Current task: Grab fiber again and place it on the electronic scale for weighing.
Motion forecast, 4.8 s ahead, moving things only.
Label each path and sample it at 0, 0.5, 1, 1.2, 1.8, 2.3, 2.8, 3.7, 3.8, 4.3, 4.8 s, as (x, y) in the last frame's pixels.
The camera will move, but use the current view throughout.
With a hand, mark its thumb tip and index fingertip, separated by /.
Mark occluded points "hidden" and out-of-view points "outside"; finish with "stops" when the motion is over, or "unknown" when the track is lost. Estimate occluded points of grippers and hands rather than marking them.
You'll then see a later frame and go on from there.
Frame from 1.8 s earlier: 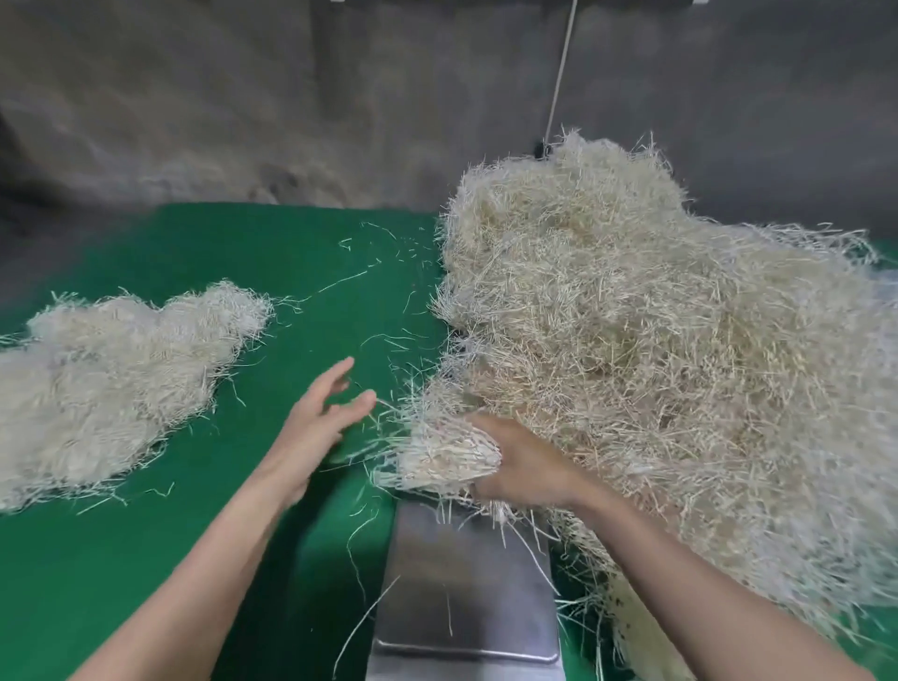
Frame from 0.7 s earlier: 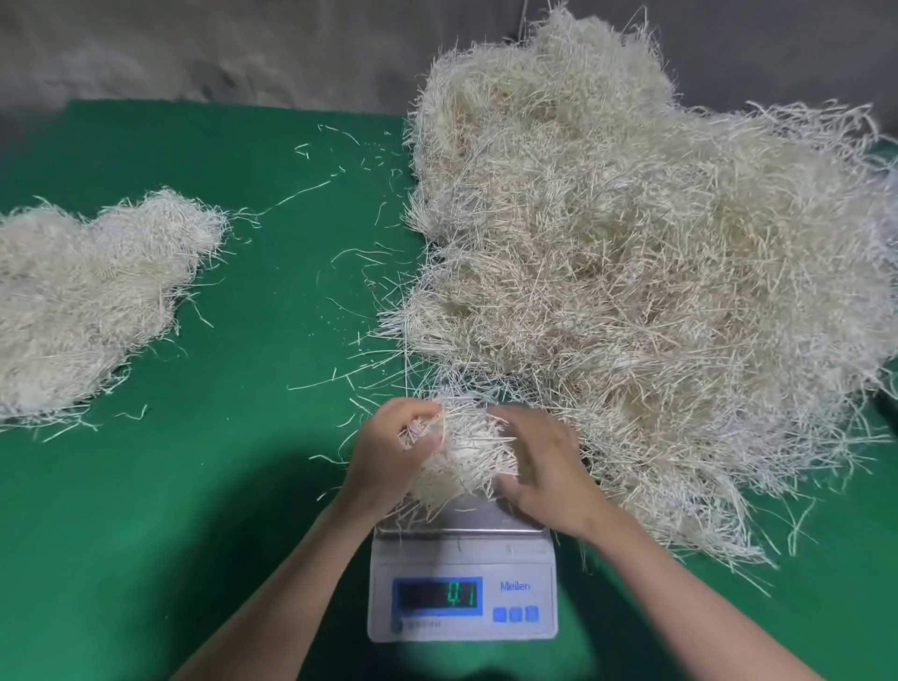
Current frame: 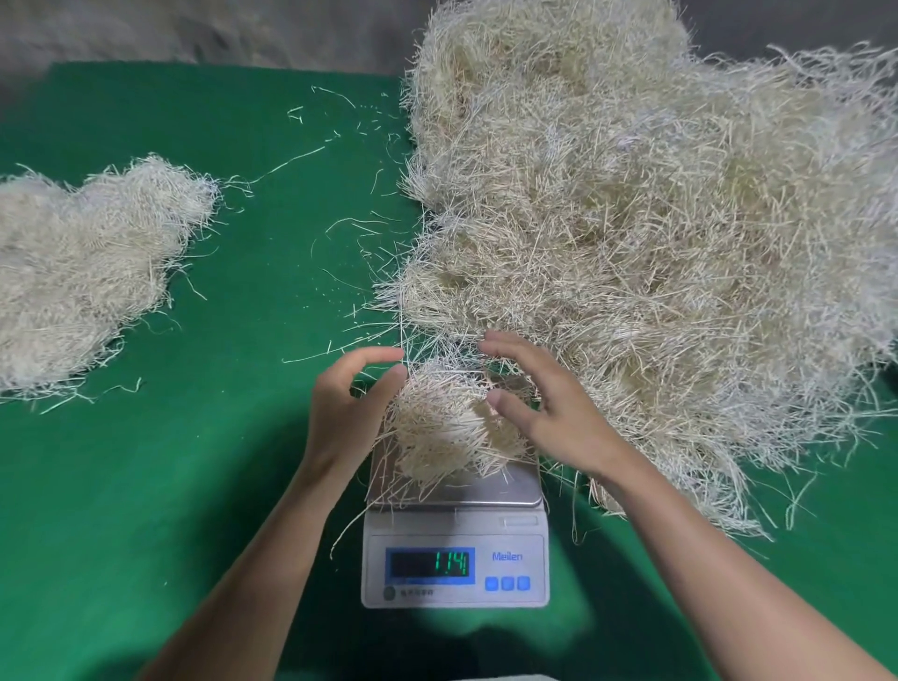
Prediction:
rounded bundle of pale fiber: (445, 428) (445, 428) (445, 428) (445, 428) (432, 343) (443, 302) (442, 312) (435, 335) (438, 334) (478, 299) (462, 297)
left hand: (405, 369)/(411, 352) (407, 369)/(415, 353) (407, 369)/(415, 355) (391, 365)/(393, 341) (397, 324)/(383, 305) (449, 285)/(473, 292) (441, 273)/(462, 276) (411, 264)/(442, 285) (428, 272)/(450, 275) (461, 259)/(452, 273) (423, 227)/(446, 237)
right hand: (483, 391)/(474, 338) (485, 392)/(472, 345) (486, 391)/(470, 344) (475, 416)/(474, 333) (438, 361)/(436, 306) (438, 214)/(462, 160) (431, 287)/(421, 248) (427, 312)/(416, 260) (428, 297)/(419, 253) (508, 262)/(503, 279) (474, 255)/(475, 276)

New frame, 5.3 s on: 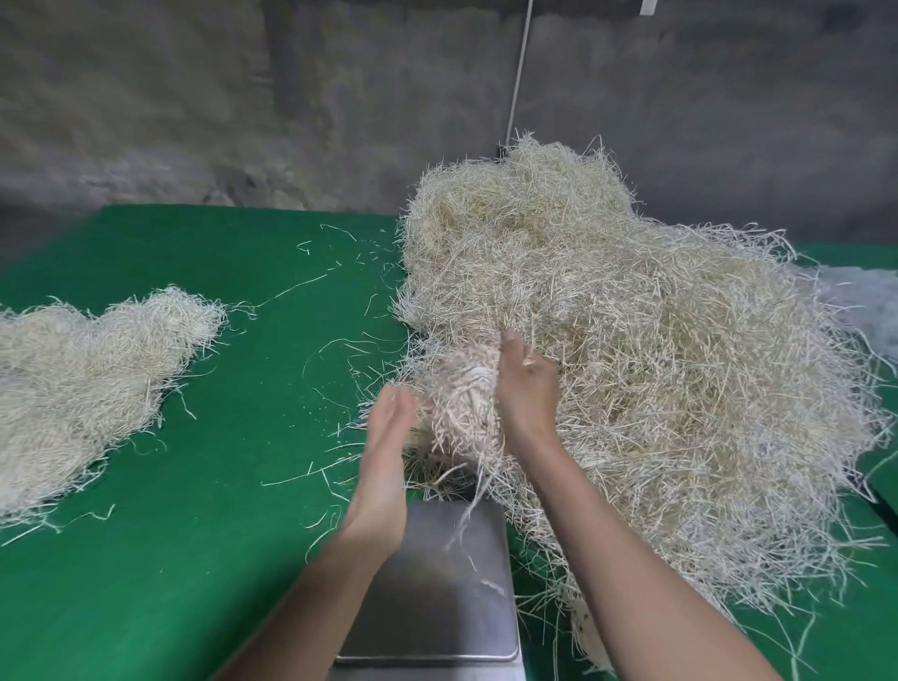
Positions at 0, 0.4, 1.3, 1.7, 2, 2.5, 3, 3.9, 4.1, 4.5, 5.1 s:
rounded bundle of pale fiber: (463, 407) (422, 421) (453, 402) (451, 437) (452, 449) (463, 403) (443, 432) (471, 416) (439, 434) (453, 403) (386, 435)
left hand: (407, 385)/(396, 377) (398, 393)/(414, 400) (423, 378)/(458, 390) (440, 365)/(427, 356) (429, 387)/(450, 392) (428, 366)/(435, 396) (427, 402)/(456, 415) (437, 369)/(452, 401) (432, 393)/(439, 405) (400, 362)/(428, 385) (394, 390)/(399, 397)
right hand: (510, 329)/(491, 369) (402, 428)/(420, 425) (473, 348)/(480, 350) (476, 329)/(477, 332) (456, 356)/(434, 369) (504, 349)/(488, 361) (466, 399)/(461, 417) (482, 377)/(472, 401) (454, 376)/(453, 405) (477, 374)/(499, 364) (384, 376)/(404, 371)

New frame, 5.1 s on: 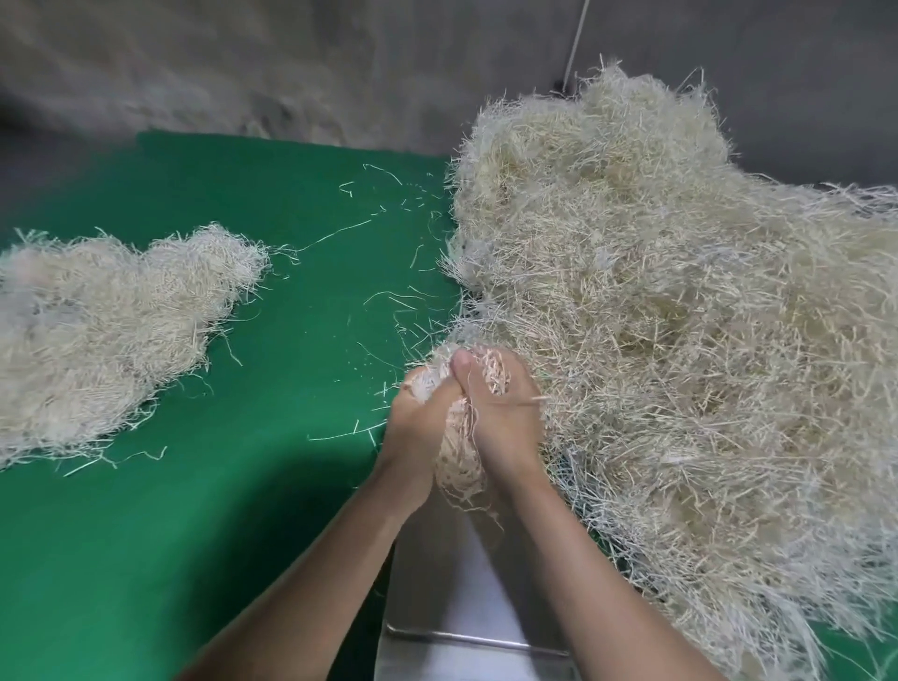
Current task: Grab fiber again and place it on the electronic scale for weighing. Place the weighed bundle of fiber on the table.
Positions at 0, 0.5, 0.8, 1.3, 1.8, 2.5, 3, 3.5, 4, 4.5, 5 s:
rounded bundle of pale fiber: (457, 414) (267, 380) (215, 352) (224, 308) (210, 310) (254, 304) stops
rounded bundle of pale fiber: hidden hidden hidden hidden hidden hidden hidden (744, 209) (742, 207) (729, 198) (699, 164)
left hand: (468, 364)/(464, 368) (275, 384)/(278, 371) (213, 356)/(212, 353) (223, 311)/(193, 302) (208, 340)/(241, 311) (460, 369)/(460, 374) (666, 304)/(663, 258) (723, 266)/(750, 259) (791, 205)/(753, 205) (725, 226)/(642, 195) (698, 192)/(679, 181)
right hand: (457, 346)/(478, 343) (282, 340)/(287, 363) (276, 373)/(272, 348) (265, 433)/(261, 388) (264, 427)/(257, 387) (517, 347)/(523, 303) (706, 362)/(743, 249) (755, 237)/(774, 125) (773, 249)/(775, 177) (788, 207)/(793, 146) (784, 241)/(850, 102)

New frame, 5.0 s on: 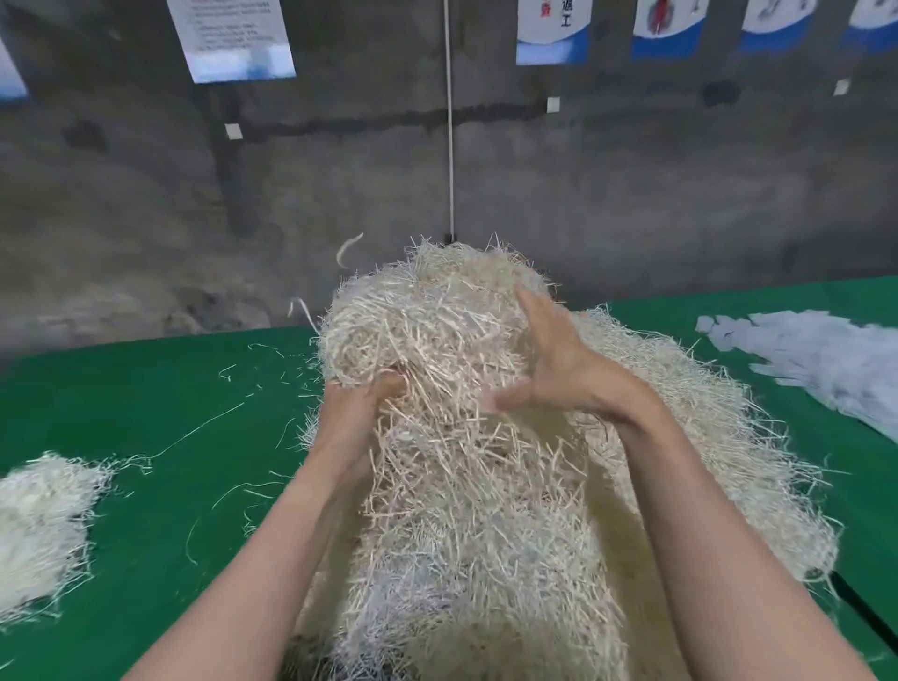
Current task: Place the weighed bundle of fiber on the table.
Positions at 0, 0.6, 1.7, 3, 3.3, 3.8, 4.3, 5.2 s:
rounded bundle of pale fiber: (407, 351) (387, 353) (289, 329) (370, 399) (367, 368) (321, 381) (293, 363) (225, 546)
left hand: (407, 377)/(402, 365) (418, 363)/(420, 358) (320, 324)/(328, 314) (317, 415)/(322, 405) (331, 400)/(334, 396) (375, 372)/(370, 371) (332, 349)/(318, 353) (307, 577)/(305, 534)
right hand: (471, 416)/(504, 285) (406, 416)/(427, 305) (450, 449)/(461, 425) (527, 454)/(516, 424) (425, 457)/(449, 307) (381, 428)/(390, 386) (495, 452)/(498, 413) (277, 464)/(264, 459)

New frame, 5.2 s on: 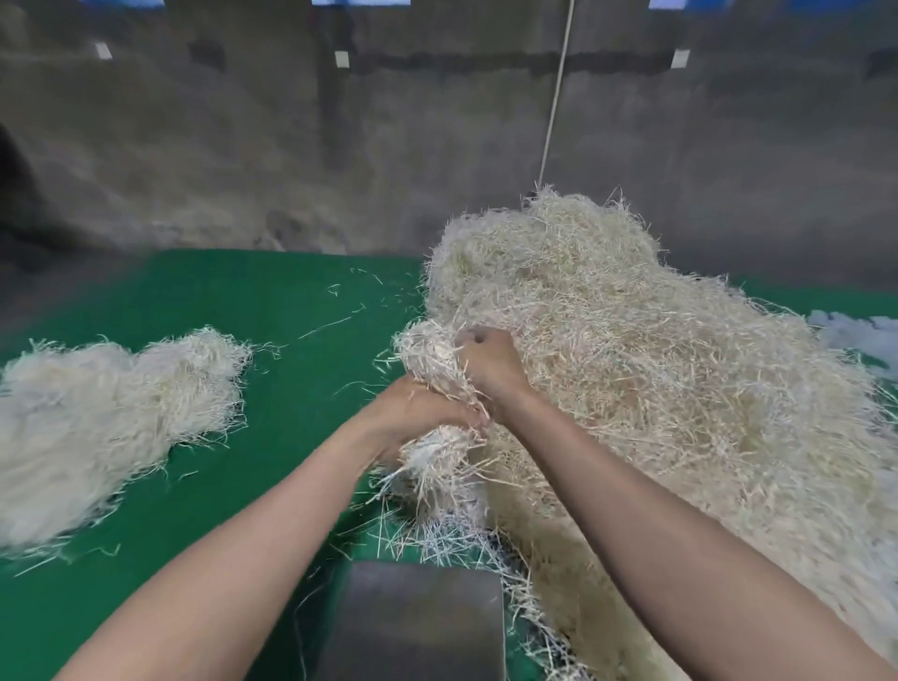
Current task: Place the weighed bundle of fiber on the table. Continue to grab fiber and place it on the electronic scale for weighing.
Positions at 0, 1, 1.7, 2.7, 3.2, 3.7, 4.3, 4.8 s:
rounded bundle of pale fiber: (438, 393) (385, 494) (374, 603) (379, 646) (397, 633) (413, 606) stops
left hand: (496, 429)/(475, 407) (383, 514)/(398, 436) (380, 572)/(382, 538) (472, 519)/(482, 535) (378, 584)/(376, 596) (345, 532)/(356, 501) (363, 544)/(374, 526) (510, 495)/(518, 479)
right hand: (456, 348)/(444, 343) (372, 483)/(379, 436) (400, 609)/(413, 549) (424, 536)/(406, 561) (433, 624)/(405, 599) (434, 580)/(419, 537) (437, 590)/(420, 555) (586, 511)/(605, 443)

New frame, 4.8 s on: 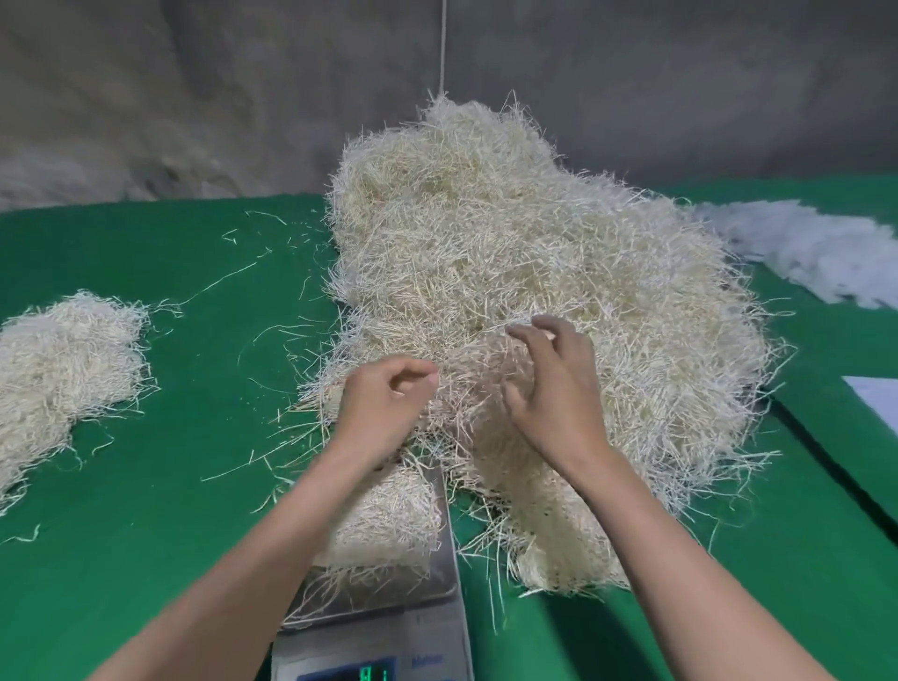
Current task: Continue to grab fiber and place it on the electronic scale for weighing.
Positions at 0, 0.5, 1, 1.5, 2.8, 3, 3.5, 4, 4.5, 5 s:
small tuft of pale fiber strands: hidden (534, 286) (502, 208) (404, 217) (465, 244) (464, 234) (435, 190) (396, 200) (285, 228) (296, 286)
left hand: (434, 377)/(439, 361) (556, 324)/(533, 240) (491, 205)/(495, 197) (408, 201)/(427, 197) (442, 252)/(444, 253) (478, 229)/(477, 230) (442, 163)/(443, 154) (397, 171)/(403, 174) (335, 208)/(352, 203) (272, 249)/(296, 229)
right hand: (501, 377)/(511, 316) (563, 303)/(546, 292) (534, 194)/(546, 127) (561, 253)/(565, 240) (570, 290)/(565, 252) (521, 283)/(530, 196) (538, 281)/(528, 267) (533, 277)/(516, 229) (385, 165)/(399, 70) (238, 301)/(241, 310)

